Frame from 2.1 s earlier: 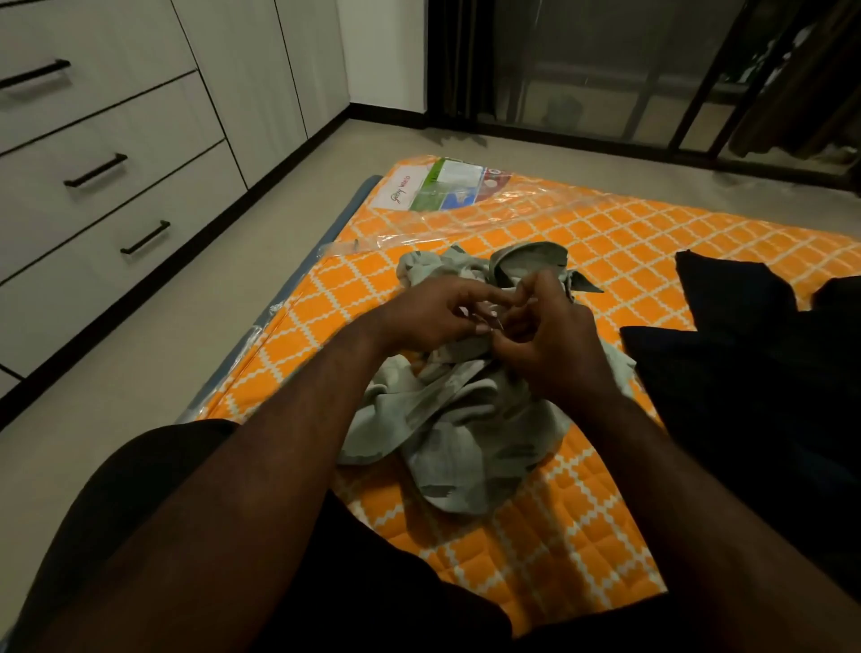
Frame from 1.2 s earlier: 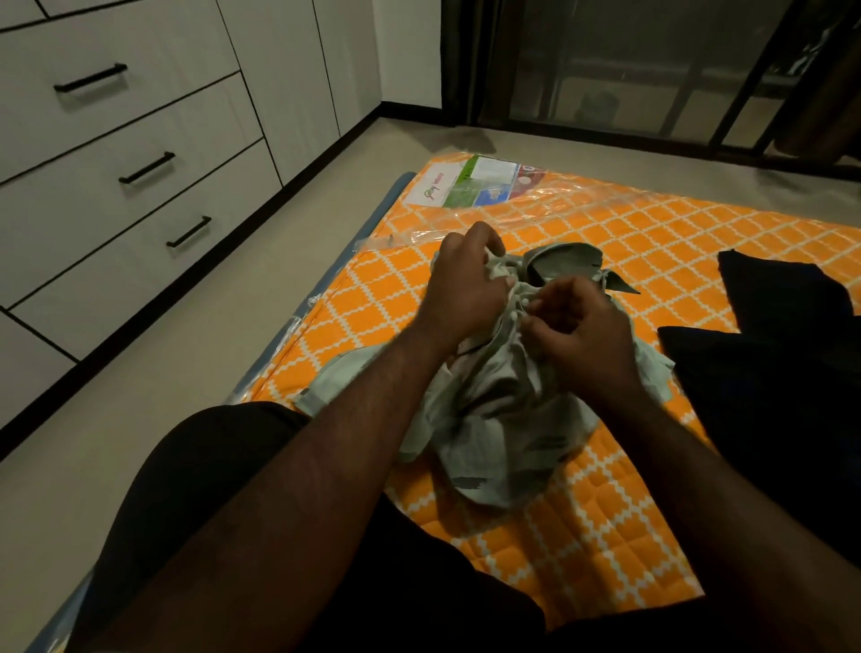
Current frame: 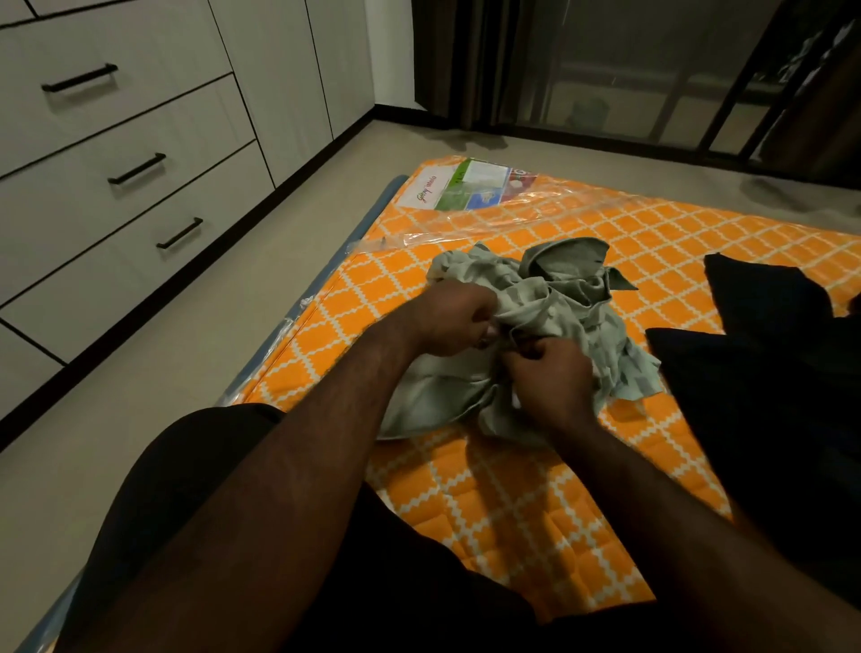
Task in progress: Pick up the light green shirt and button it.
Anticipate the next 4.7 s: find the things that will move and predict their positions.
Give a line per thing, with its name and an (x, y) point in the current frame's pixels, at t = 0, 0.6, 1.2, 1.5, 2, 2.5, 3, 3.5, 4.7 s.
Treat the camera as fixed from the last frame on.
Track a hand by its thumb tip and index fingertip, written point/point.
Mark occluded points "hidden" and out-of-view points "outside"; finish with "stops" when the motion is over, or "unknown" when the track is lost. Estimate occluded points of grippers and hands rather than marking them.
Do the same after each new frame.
light green shirt: (518, 337) (539, 340) stops
left hand: (487, 328)/(473, 328) (529, 315)/(525, 306) (530, 336)/(533, 329) (527, 340)/(528, 326) (522, 328)/(521, 306) (525, 328)/(529, 320) (524, 314)/(519, 315) (530, 312)/(535, 303) (529, 303)/(528, 305)
right hand: (509, 353)/(513, 372) (532, 330)/(542, 352) (546, 335)/(553, 356) (547, 336)/(546, 351) (531, 329)/(531, 325) (529, 330)/(535, 331) (532, 321)/(534, 317) (546, 311)/(534, 312) (540, 315)/(533, 314)

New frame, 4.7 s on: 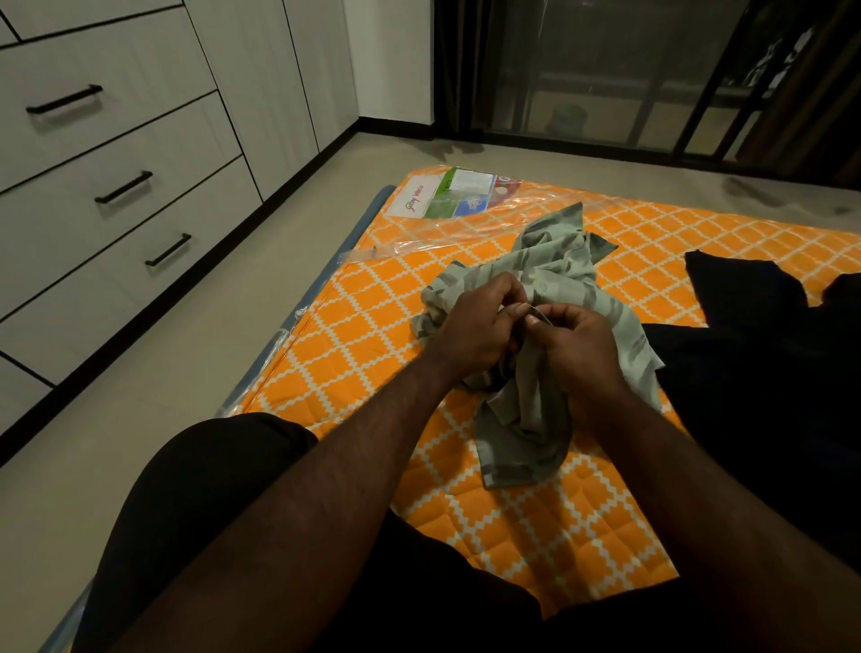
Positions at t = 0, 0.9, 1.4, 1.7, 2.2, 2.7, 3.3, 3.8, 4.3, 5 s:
left hand: (520, 304)/(519, 306) (519, 315)/(522, 312) (523, 314)/(521, 306) (523, 311)/(521, 311) (529, 307)/(533, 305) (520, 302)/(519, 302) (529, 295)/(520, 293) (524, 311)/(507, 340) (512, 345)/(513, 320) (493, 299)/(500, 275)
right hand: (531, 315)/(524, 315) (532, 314)/(537, 311) (548, 322)/(548, 313) (546, 321)/(547, 318) (543, 310)/(553, 316) (535, 314)/(526, 312) (529, 308)/(553, 311) (552, 301)/(563, 301) (506, 351)/(523, 343) (523, 340)/(515, 332)

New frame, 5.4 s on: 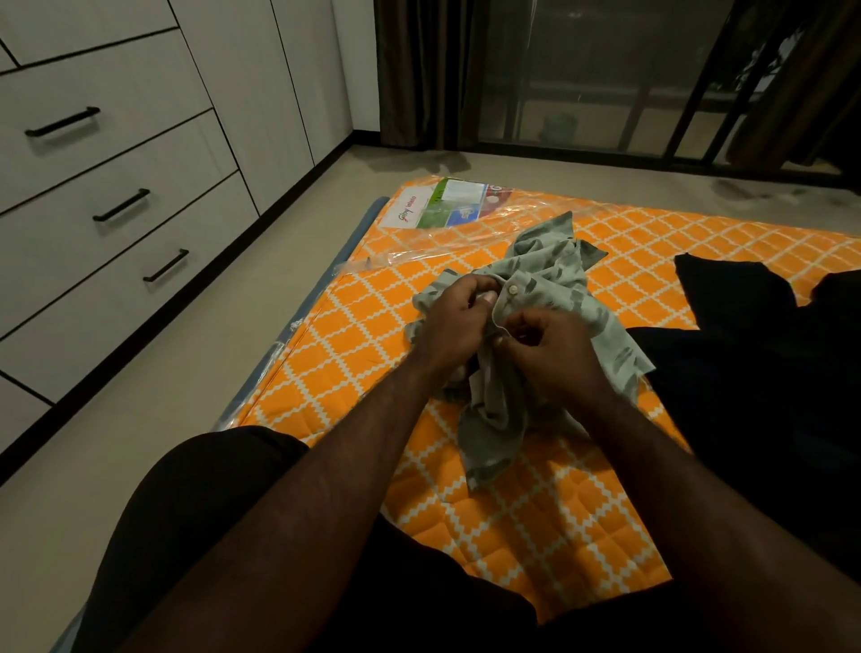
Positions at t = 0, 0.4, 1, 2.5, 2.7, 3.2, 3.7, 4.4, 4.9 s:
left hand: (490, 292)/(500, 286) (508, 341)/(485, 261) (492, 307)/(491, 298) (506, 323)/(504, 307) (505, 338)/(509, 320) (505, 332)/(498, 316) (501, 327)/(494, 320) (509, 319)/(506, 324) (507, 323)/(503, 322)
right hand: (497, 336)/(494, 332) (533, 326)/(536, 334) (515, 322)/(521, 321) (525, 320)/(526, 312) (530, 318)/(532, 315) (517, 329)/(520, 313) (510, 328)/(532, 303) (521, 319)/(538, 310) (521, 323)/(533, 307)

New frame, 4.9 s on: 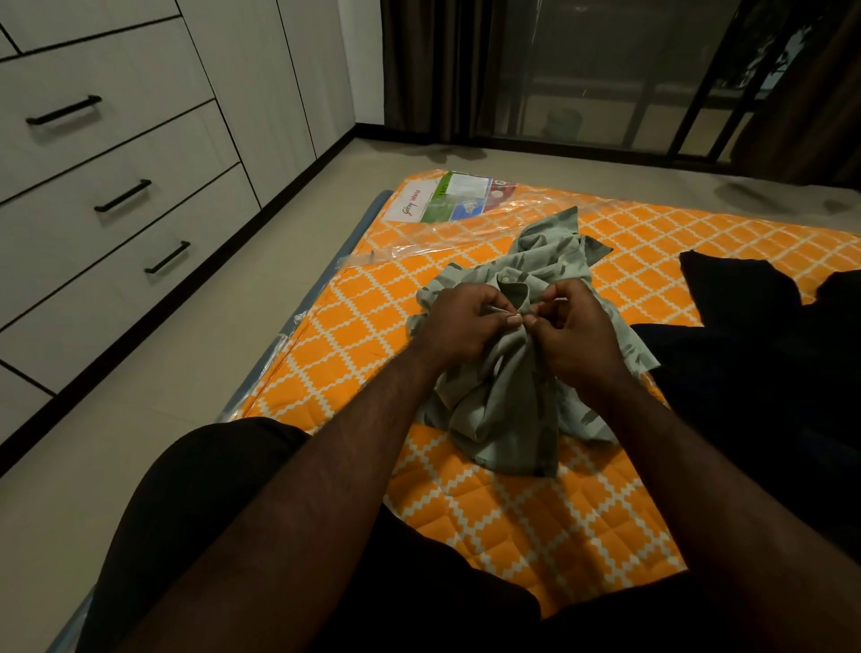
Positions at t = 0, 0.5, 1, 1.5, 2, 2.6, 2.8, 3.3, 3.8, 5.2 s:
left hand: (513, 317)/(510, 316) (515, 319)/(510, 318) (511, 324)/(507, 319) (510, 308)/(511, 308) (515, 310)/(513, 313) (518, 326)/(518, 325) (514, 328)/(513, 323) (516, 312)/(509, 310) (509, 314)/(504, 307) (498, 325)/(486, 348)
right hand: (528, 317)/(540, 302) (528, 317)/(546, 303) (522, 320)/(543, 300) (526, 314)/(553, 298) (536, 316)/(558, 275) (529, 325)/(553, 295) (525, 326)/(546, 305) (527, 320)/(555, 307) (512, 317)/(525, 326) (522, 345)/(508, 324)

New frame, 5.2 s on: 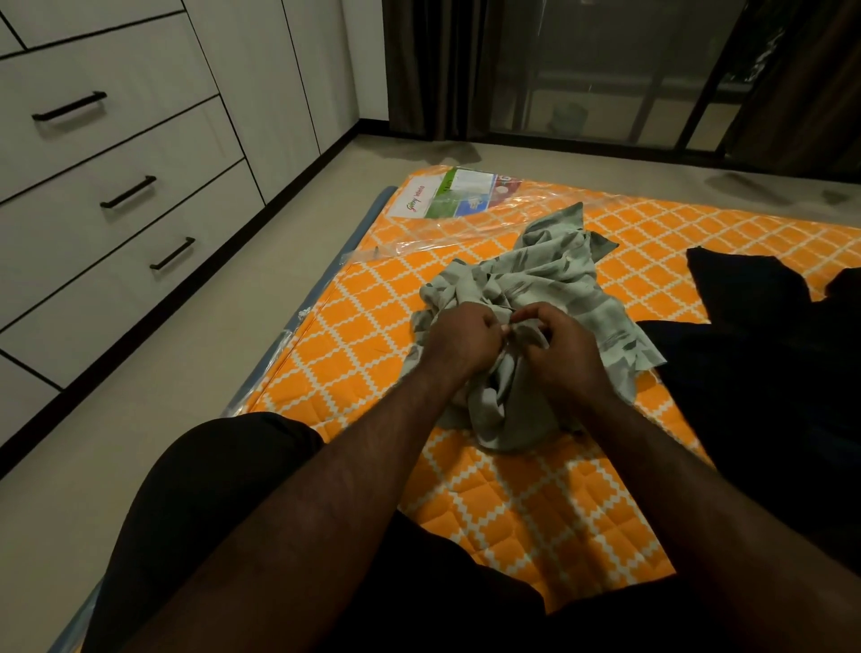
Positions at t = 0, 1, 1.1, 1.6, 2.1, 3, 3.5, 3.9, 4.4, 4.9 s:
left hand: (502, 321)/(490, 344) (500, 319)/(485, 284) (505, 321)/(478, 287) (511, 315)/(503, 310) (504, 313)/(508, 303) (498, 346)/(510, 336) (504, 332)/(507, 332) (506, 334)/(511, 333) (501, 326)/(495, 309) (505, 329)/(497, 313)
right hand: (527, 341)/(513, 320) (508, 336)/(503, 329) (510, 335)/(502, 331) (518, 326)/(510, 333) (528, 354)/(505, 308) (513, 328)/(544, 323) (516, 335)/(539, 315) (527, 331)/(548, 314) (526, 324)/(547, 310) (517, 327)/(541, 309)

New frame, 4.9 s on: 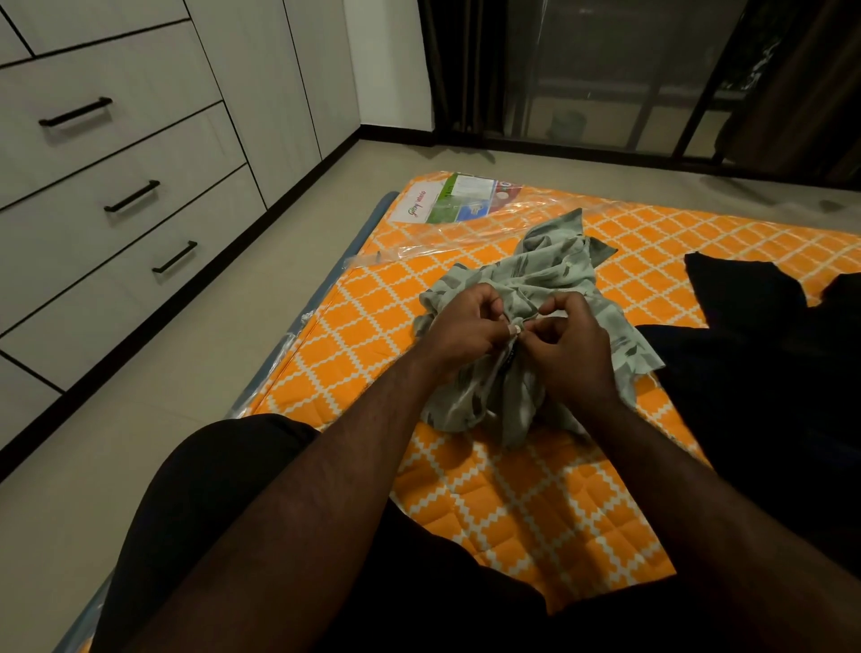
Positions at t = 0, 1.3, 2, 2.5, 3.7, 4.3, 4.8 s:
light green shirt: (523, 329) (523, 331) (523, 331) (525, 328) (522, 344) (526, 350) (519, 369)
left hand: (507, 333)/(499, 317) (505, 343)/(513, 332) (507, 346)/(538, 290) (510, 338)/(511, 336) (491, 335)/(491, 313) (510, 322)/(500, 310) (506, 341)/(496, 352)
right hand: (519, 331)/(542, 313) (514, 348)/(537, 332) (519, 343)/(539, 325) (522, 336)/(543, 321) (528, 326)/(531, 304) (493, 397)/(486, 379) (535, 335)/(523, 322)

